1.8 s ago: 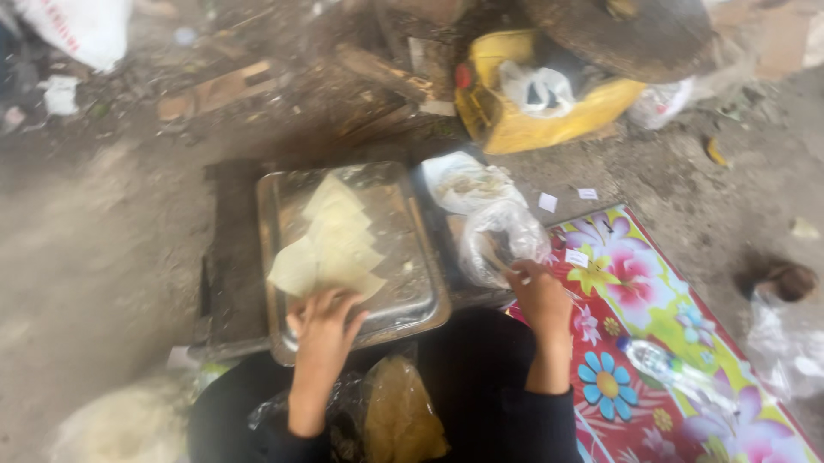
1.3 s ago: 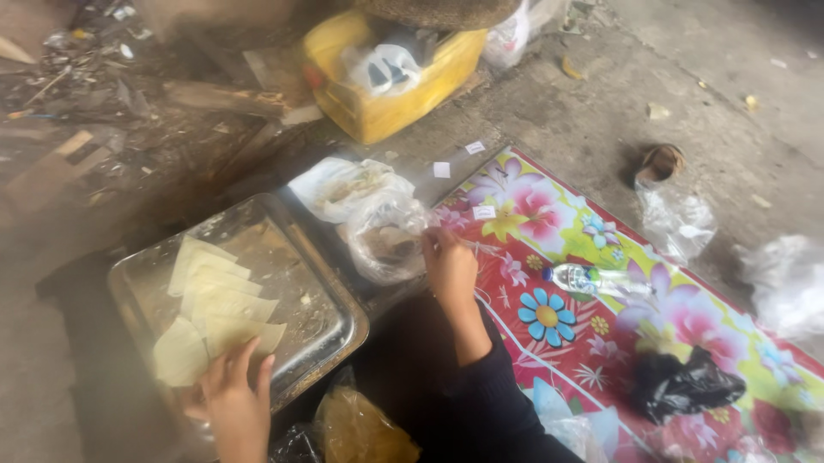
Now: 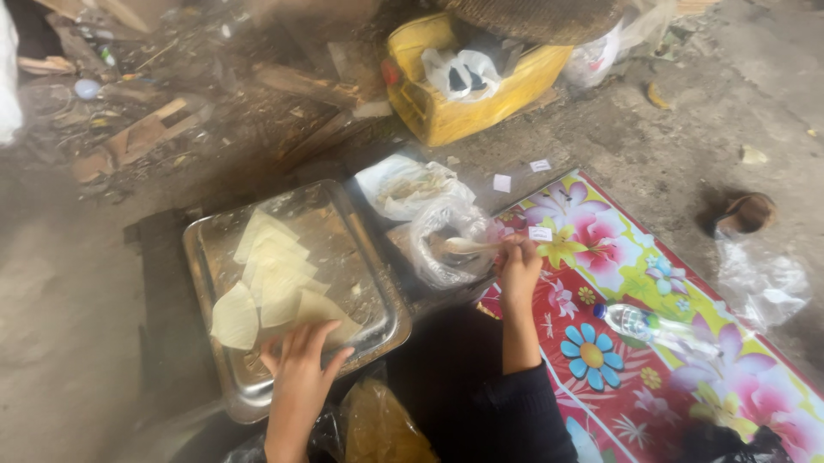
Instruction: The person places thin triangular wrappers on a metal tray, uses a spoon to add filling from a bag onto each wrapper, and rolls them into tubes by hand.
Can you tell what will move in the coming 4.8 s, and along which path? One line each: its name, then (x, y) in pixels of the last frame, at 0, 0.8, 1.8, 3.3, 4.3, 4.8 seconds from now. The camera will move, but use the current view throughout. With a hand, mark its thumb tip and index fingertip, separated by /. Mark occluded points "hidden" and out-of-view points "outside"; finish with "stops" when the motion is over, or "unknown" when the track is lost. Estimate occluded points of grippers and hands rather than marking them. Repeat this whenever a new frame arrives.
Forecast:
small white spoon: (469, 246) (362, 309) (383, 273) (451, 254) stops
left hand: (350, 353)/(334, 321) (305, 357)/(302, 346) (316, 342)/(310, 325) (317, 349)/(311, 342) (311, 323)/(302, 309) (311, 354)/(310, 341)
right hand: (510, 245)/(504, 242) (402, 289)/(397, 289) (426, 289)/(425, 288) (330, 354)/(318, 332) (341, 315)/(343, 305) (371, 338)/(376, 335)

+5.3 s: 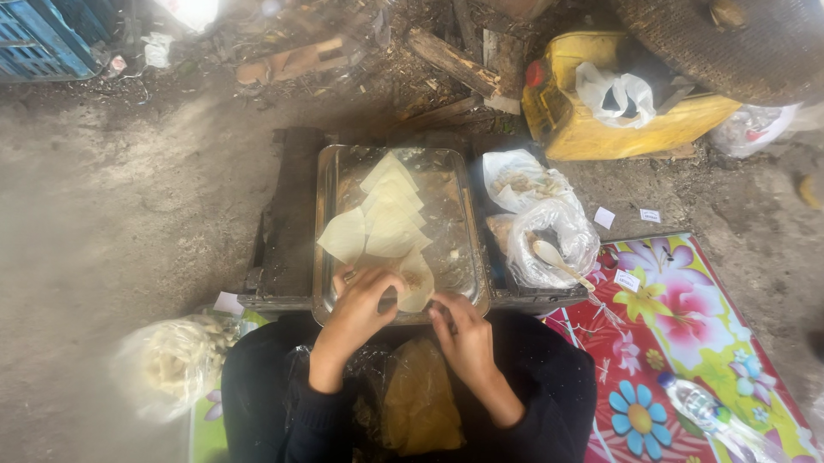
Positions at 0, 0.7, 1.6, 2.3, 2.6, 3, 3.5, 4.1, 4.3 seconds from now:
left hand: (395, 303)/(399, 292) (406, 294)/(404, 287) (417, 311)/(405, 288) (407, 299)/(404, 296) (402, 288)/(402, 280) (409, 276)/(404, 266) (405, 279)/(407, 273) stops
right hand: (432, 310)/(436, 295) (437, 305)/(439, 299) (436, 305)/(442, 296) (411, 311)/(415, 289) (417, 293)/(414, 281) (419, 276)/(423, 271) (425, 274)/(424, 268) (419, 276)/(424, 274) (420, 279)/(420, 276)

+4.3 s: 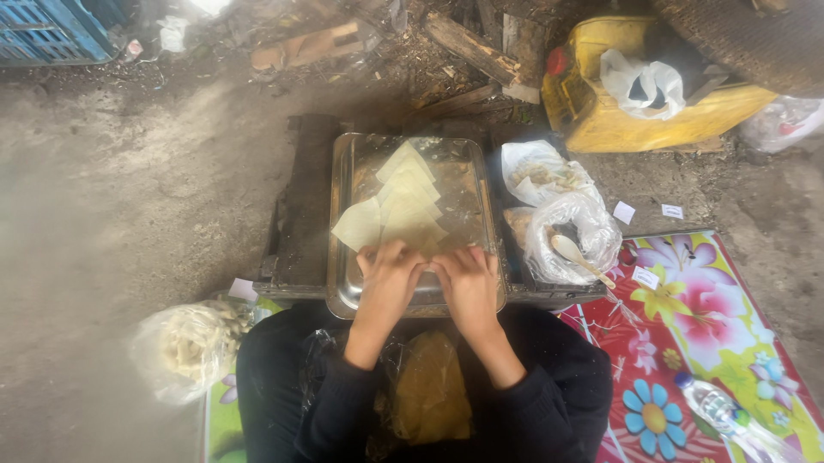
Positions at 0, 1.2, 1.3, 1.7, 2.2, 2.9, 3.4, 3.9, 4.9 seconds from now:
thin triangular wrapper: (429, 262) (432, 258) (432, 259) (431, 256) (429, 254) (430, 256) (430, 255) (427, 250) (340, 252)
left hand: (425, 266)/(424, 264) (421, 268)/(425, 265) (428, 272)/(427, 269) (411, 270)/(426, 255) (422, 268)/(425, 258) (422, 274)/(429, 265) (426, 269)/(427, 254) (423, 266)/(425, 250) (324, 262)/(323, 253)
right hand: (435, 266)/(435, 262) (439, 273)/(436, 261) (445, 268)/(435, 260) (446, 266)/(433, 258) (445, 262)/(434, 254) (441, 267)/(434, 256) (434, 264)/(433, 258) (442, 257)/(432, 249) (571, 216)/(578, 203)

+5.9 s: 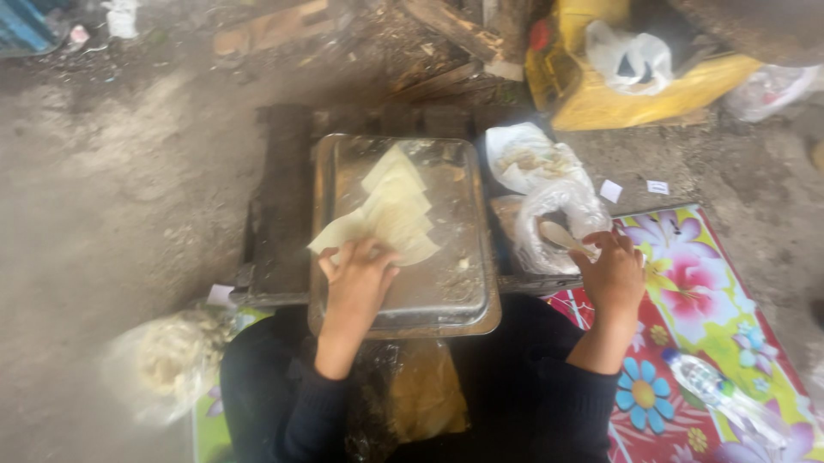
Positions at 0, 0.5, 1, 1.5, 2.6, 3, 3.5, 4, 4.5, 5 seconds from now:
small white spoon: (565, 239) (558, 226) (564, 219) (588, 213) (585, 230) (562, 239) (439, 277) (441, 272) (515, 243) (568, 233)
thin triangular wrapper: (407, 244) (407, 244) (407, 244) (414, 245) (403, 253) (424, 267) (419, 269) (423, 273) stops
left hand: (396, 273)/(397, 262) (372, 256)/(368, 244) (374, 249)/(374, 251) (408, 257)/(406, 261) (384, 281)/(382, 283) (410, 301)/(419, 289) (385, 300)/(393, 293) (400, 303)/(402, 288) (402, 308)/(412, 291) (404, 309)/(411, 292)
right hand: (573, 257)/(591, 241) (577, 249)/(594, 240) (586, 230)/(592, 226) (613, 223)/(616, 221) (624, 243)/(617, 249) (606, 250)/(599, 249) (477, 273)/(478, 267) (481, 273)/(481, 269) (565, 247)/(558, 250) (570, 244)/(595, 227)

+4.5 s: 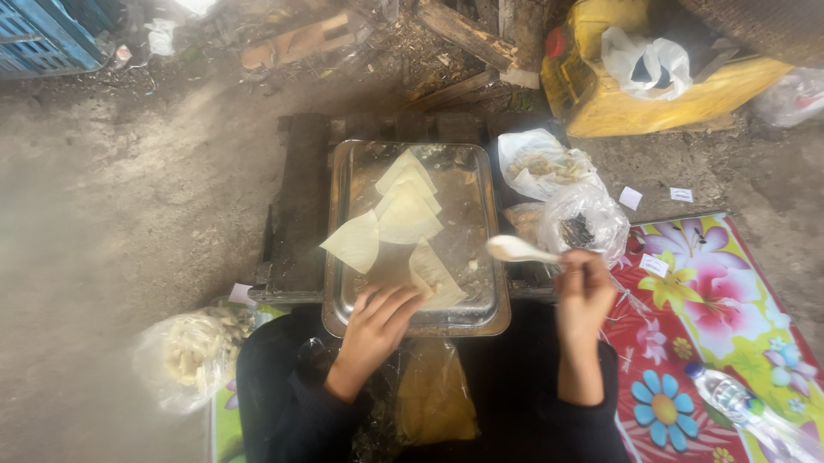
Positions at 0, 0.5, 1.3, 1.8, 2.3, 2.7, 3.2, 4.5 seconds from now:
small white spoon: (521, 252) (573, 243) stops
thin triangular wrapper: (435, 279) (435, 279) (419, 284) (418, 280) (418, 280) (423, 281) stops
left hand: (409, 312)/(419, 296) (410, 313)/(418, 296) (411, 317)/(411, 305) (408, 286)/(405, 281) (411, 290)/(408, 274) (418, 314)/(421, 304) (419, 315)/(420, 301) (419, 285)/(417, 279)
right hand: (571, 257)/(564, 260) (576, 253)/(600, 237) (420, 325)/(425, 299) (427, 284)/(430, 277) (428, 288)/(431, 274) (435, 313)/(437, 287) (436, 314)/(435, 298) (435, 287)/(432, 279)

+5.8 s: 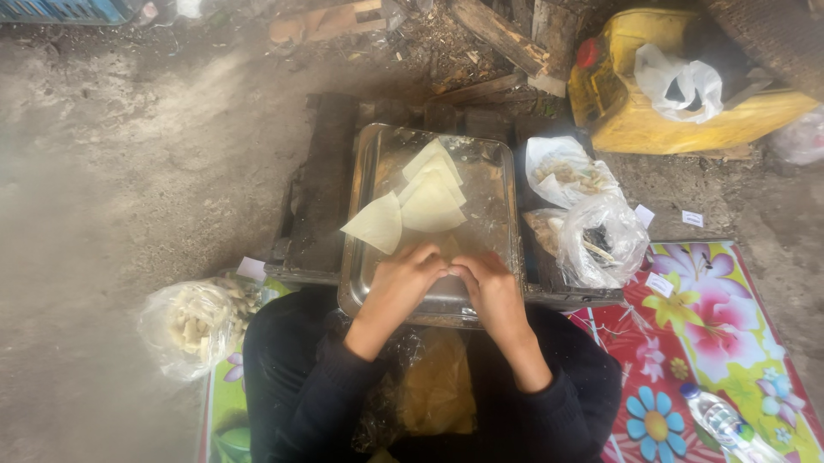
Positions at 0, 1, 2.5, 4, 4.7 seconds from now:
thin triangular wrapper: (449, 260) (447, 259) (447, 244) (445, 236) (453, 232)
left hand: (445, 275)/(439, 271) (443, 270)/(440, 261) (434, 263)/(441, 243) (427, 265)/(438, 234) (429, 241)/(440, 226)
right hand: (455, 269)/(457, 262) (453, 274)/(453, 265) (452, 248)/(450, 240) (460, 240)/(450, 233) (528, 228)/(534, 202)

